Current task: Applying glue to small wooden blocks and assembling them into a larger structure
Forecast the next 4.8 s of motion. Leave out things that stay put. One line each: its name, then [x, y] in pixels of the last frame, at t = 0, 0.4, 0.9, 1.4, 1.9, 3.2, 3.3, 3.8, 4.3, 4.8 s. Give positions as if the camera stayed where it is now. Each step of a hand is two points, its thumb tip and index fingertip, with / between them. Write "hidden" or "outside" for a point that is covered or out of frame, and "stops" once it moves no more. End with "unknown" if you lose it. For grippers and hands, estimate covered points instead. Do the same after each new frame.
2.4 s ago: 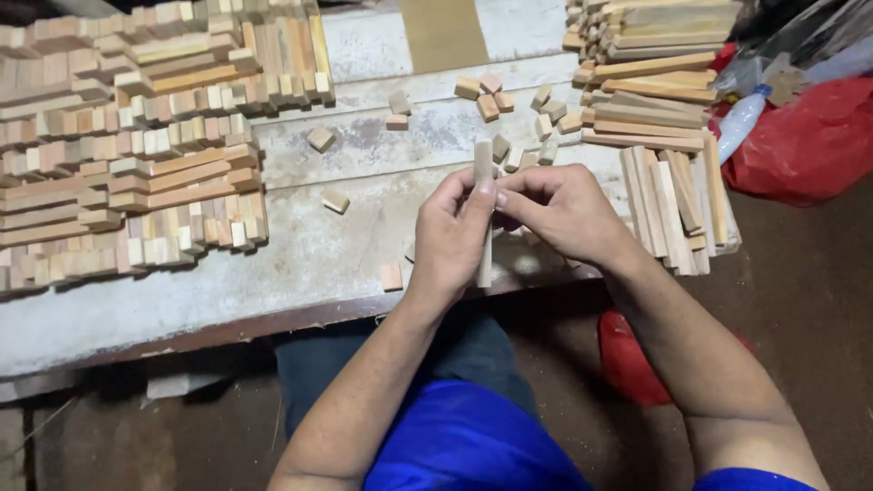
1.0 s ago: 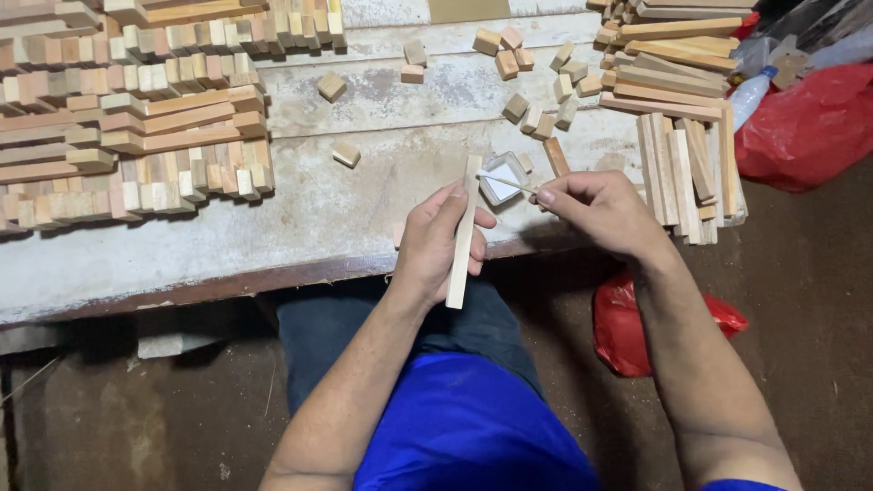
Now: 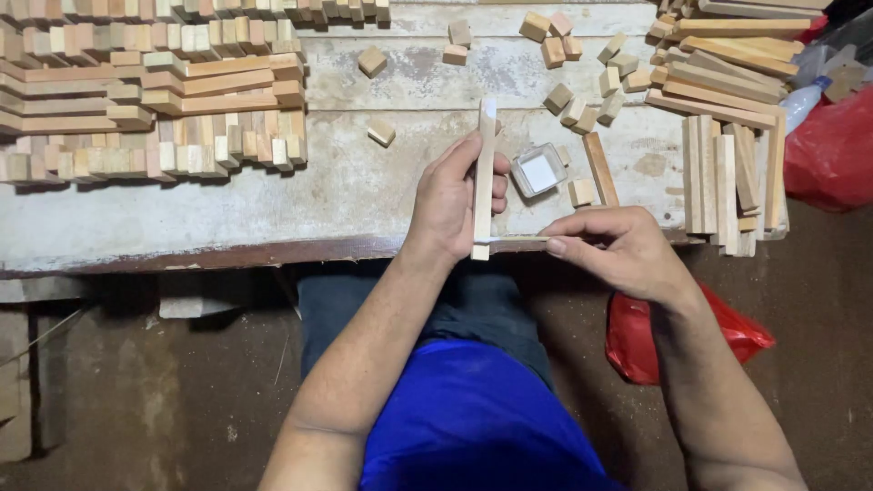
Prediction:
pale wooden stick: [484, 179] [481, 176] [494, 197] [488, 210] [476, 194] [493, 183] [495, 188] [497, 229] [492, 234] [494, 239]
thin glue applicator stick: [522, 239] [521, 256] [564, 182] [599, 167] [565, 179] [561, 162] stops
small tan wooden block: [535, 26] [535, 26] [535, 26] [535, 26] [535, 26] [545, 136] [543, 138] [533, 153] [530, 161] [533, 167]
left hand: [479, 136]/[493, 145] [477, 133]/[493, 138] [496, 153]/[517, 159] [489, 169]/[508, 159] [476, 155]/[494, 149] [503, 156]/[507, 132] [508, 160]/[514, 135] [512, 161]/[526, 167] [514, 163]/[528, 175] [518, 169]/[524, 185]
right hand: [550, 246]/[540, 234] [548, 269]/[535, 255] [589, 205]/[589, 189] [619, 180]/[614, 168] [573, 185]/[572, 180] [546, 144]/[556, 140] [545, 143]/[556, 139] [540, 152]/[530, 146] [537, 159]/[518, 157] [536, 163]/[520, 169]

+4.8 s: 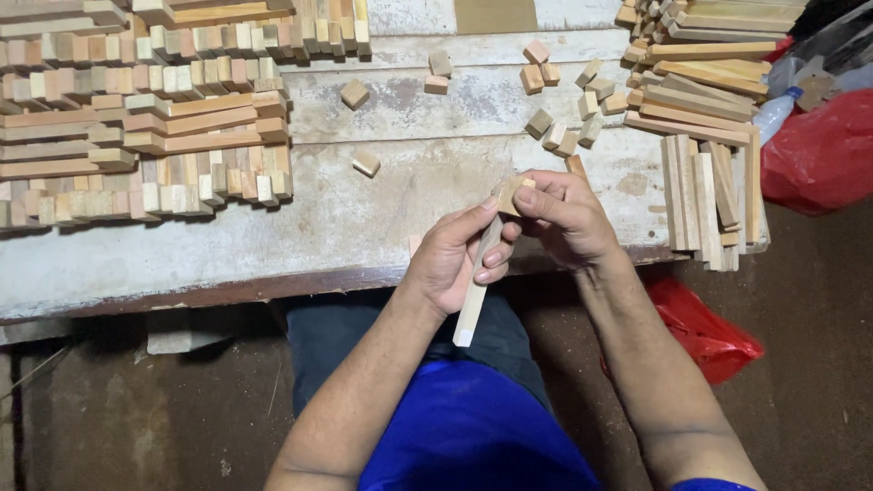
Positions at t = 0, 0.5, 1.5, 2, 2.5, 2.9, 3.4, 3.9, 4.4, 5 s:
pale wooden stick: [480, 270] [483, 266] [499, 260] [495, 273] [436, 216] [425, 211] [438, 227] [463, 264] [466, 278] [469, 285]
small tan wooden block: [516, 195] [503, 189] [443, 238] [450, 326] [438, 280] [422, 273] [428, 296] [460, 336] [461, 353] [459, 359]
small greyish wooden block: [439, 63] [439, 63] [439, 63] [439, 63] [439, 63] [440, 55] [503, 145] [498, 199] [491, 212] [500, 217]
left hand: [500, 200]/[507, 216] [488, 196]/[505, 207] [435, 184]/[493, 215] [500, 282]/[506, 267] [440, 213]/[441, 194] [430, 181]/[432, 174] [432, 180]/[448, 173] [462, 202]/[485, 207] [481, 211]/[497, 222] [484, 217]/[497, 234]
right hand: [518, 194]/[503, 198] [495, 180]/[505, 202] [512, 276]/[525, 275] [509, 153]/[524, 160] [498, 82]/[494, 67] [443, 73]/[439, 45] [508, 170]/[511, 123] [497, 222]/[502, 175] [487, 236]/[493, 185] [506, 221]/[486, 213]

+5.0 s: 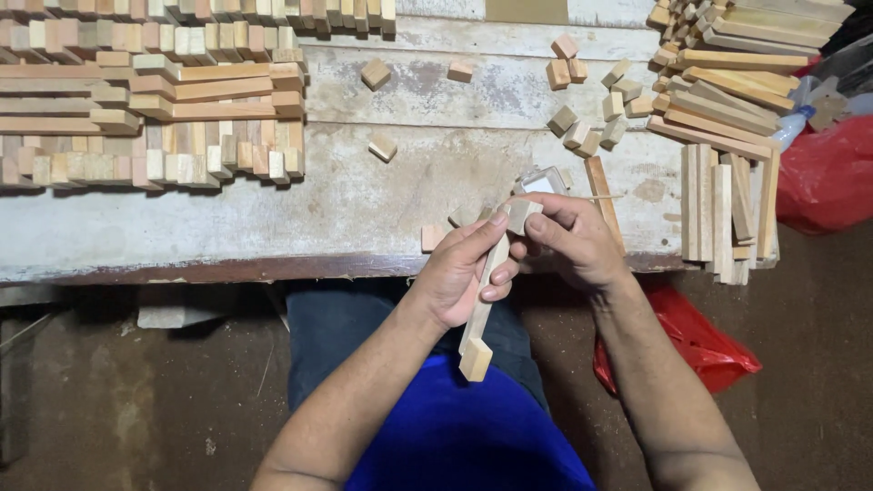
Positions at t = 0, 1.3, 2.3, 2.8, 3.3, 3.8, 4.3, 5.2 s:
pale wooden stick: [487, 284] [489, 273] [454, 171] outside outside outside stops
small tan wooden block: [475, 360] [484, 349] [492, 233] [458, 51] [423, 20] [414, 13] [405, 3] [405, 3]
small greyish wooden block: [522, 215] [511, 193] [422, 82] outside outside stops
left hand: [508, 215]/[519, 233] [493, 201]/[514, 213] [434, 125]/[452, 112] [373, 46]/[381, 45] [356, 10]/[368, 11] [352, 9]/[366, 10] [363, 19]/[379, 18] [543, 88]/[543, 82]
right hand: [529, 221]/[506, 210] [505, 192]/[501, 208] [445, 178]/[470, 183] outside/[466, 6] outside outside outside [615, 91]/[612, 90]

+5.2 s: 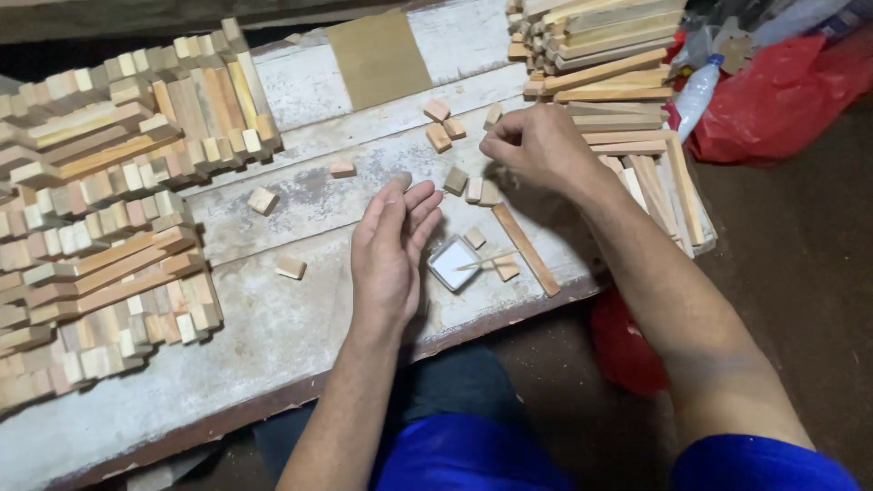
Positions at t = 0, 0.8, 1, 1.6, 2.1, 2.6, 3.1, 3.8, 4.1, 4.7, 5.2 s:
thin glue applicator stick: [487, 261] [487, 261] [487, 261] [482, 265] [474, 249] [464, 251] [469, 266] [468, 279] [449, 360] [456, 376] [479, 275]
orange wooden stick: hidden hidden hidden [412, 315] [402, 346] [403, 347] [418, 347] [417, 337] [393, 306] [395, 306] [400, 295]
left hand: [395, 195]/[405, 176] [486, 182]/[492, 166] [478, 190]/[489, 174] [421, 290]/[422, 271] [394, 318]/[410, 296] [393, 319]/[409, 298] [407, 317]/[424, 298] [403, 307]/[424, 289] [373, 280]/[397, 260] [374, 280]/[397, 257] [380, 265]/[402, 249]
right hand: [484, 154]/[483, 151] [552, 85]/[558, 87] [557, 99]/[561, 94] [490, 266]/[488, 253] [500, 271]/[496, 269] [478, 270]/[477, 269] [492, 283]/[494, 288] [492, 292]/[489, 293] [473, 370]/[469, 361] [470, 390]/[466, 372] [500, 279]/[495, 268]

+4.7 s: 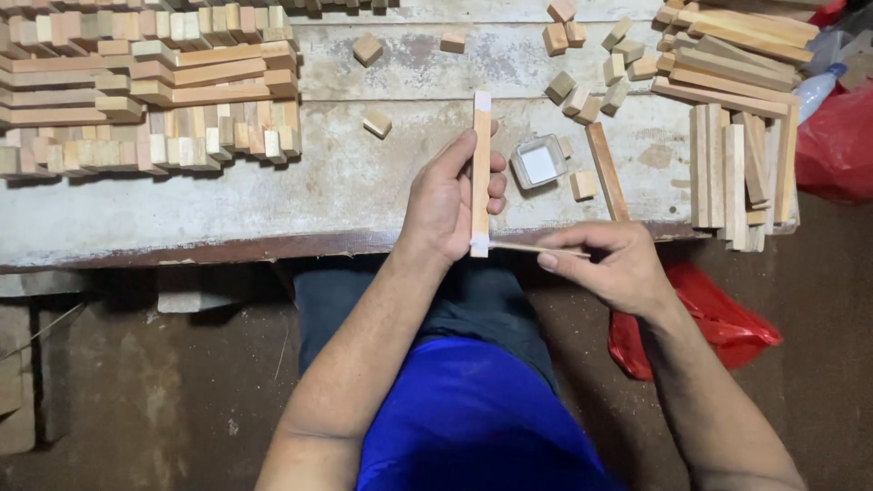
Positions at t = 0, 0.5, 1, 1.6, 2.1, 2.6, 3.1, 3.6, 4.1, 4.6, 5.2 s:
thin glue applicator stick: [527, 248] [573, 167] stops
orange wooden stick: [480, 175] [488, 166] [506, 131] [498, 145] [502, 218] [499, 233] [506, 233] [503, 231] [500, 232] [508, 238] [524, 147]
small pinkish wooden block: [561, 10] [561, 10] [562, 9] [566, 49] [544, 140] [535, 159] [526, 157] [520, 154] [523, 153] [535, 153] [586, 88]
left hand: [474, 136]/[495, 128] [484, 123]/[502, 122] [505, 84]/[518, 93] [497, 84]/[518, 86] [521, 134]/[539, 155] [523, 149]/[535, 171] [519, 151]/[540, 166] [512, 158]/[541, 166] [509, 155]/[539, 166] [521, 160]/[548, 171] [514, 192]/[524, 131]
right hand: [539, 262]/[541, 244] [589, 178]/[588, 165] [571, 6]/outside [592, 30]/[573, 29] [567, 136]/[554, 118] [550, 153]/[533, 134] [530, 138]/[515, 153] [523, 134]/[515, 150] [525, 136]/[514, 156] [534, 154]/[518, 163] [604, 75]/[594, 98]

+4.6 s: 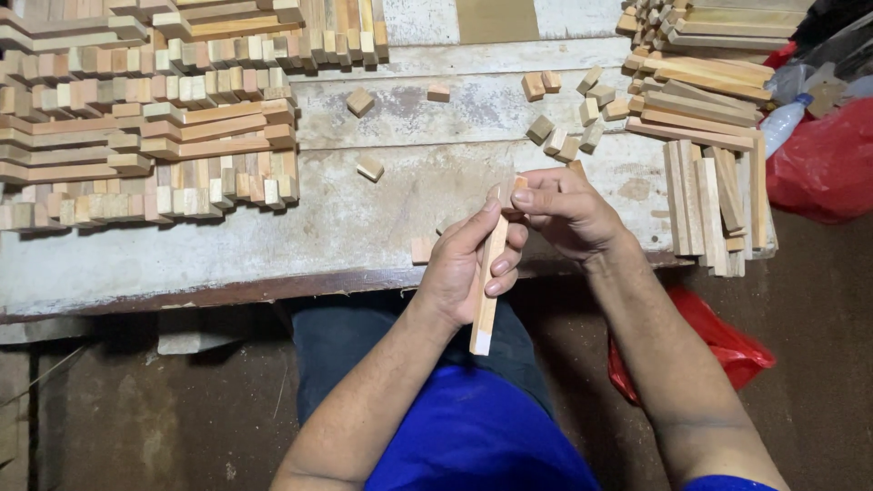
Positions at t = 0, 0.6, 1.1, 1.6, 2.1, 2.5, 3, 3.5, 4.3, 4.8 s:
orange wooden stick: [491, 274] [501, 190] [420, 196] [433, 216] [453, 238] [460, 253] [457, 264] [461, 264] [469, 270] [472, 264]
small pinkish wooden block: [514, 192] [558, 133] [469, 243] [439, 281] [453, 306] [463, 324] [456, 332] [459, 335] [470, 343] [476, 337]
small orange wooden block: [533, 86] [533, 86] [533, 86] [520, 82] [476, 165] [477, 183] [472, 190] [484, 191] [479, 195] [476, 188]
left hand: [499, 201]/[525, 210] [492, 232]/[500, 175] [411, 176]/[418, 185] [435, 174]/[443, 180] [447, 185]/[463, 182] [462, 193]/[478, 193] [462, 193]/[481, 203] [469, 194]/[486, 206] [466, 194]/[489, 205] [464, 191]/[489, 197]
right hand: [510, 196]/[497, 204] [570, 124]/[562, 144] [560, 107]/[559, 104] [511, 92]/[530, 78] [466, 187]/[467, 135] [476, 211]/[467, 160] [478, 190]/[466, 159] [482, 193]/[473, 196] [474, 197]/[471, 203] [470, 186]/[473, 198]

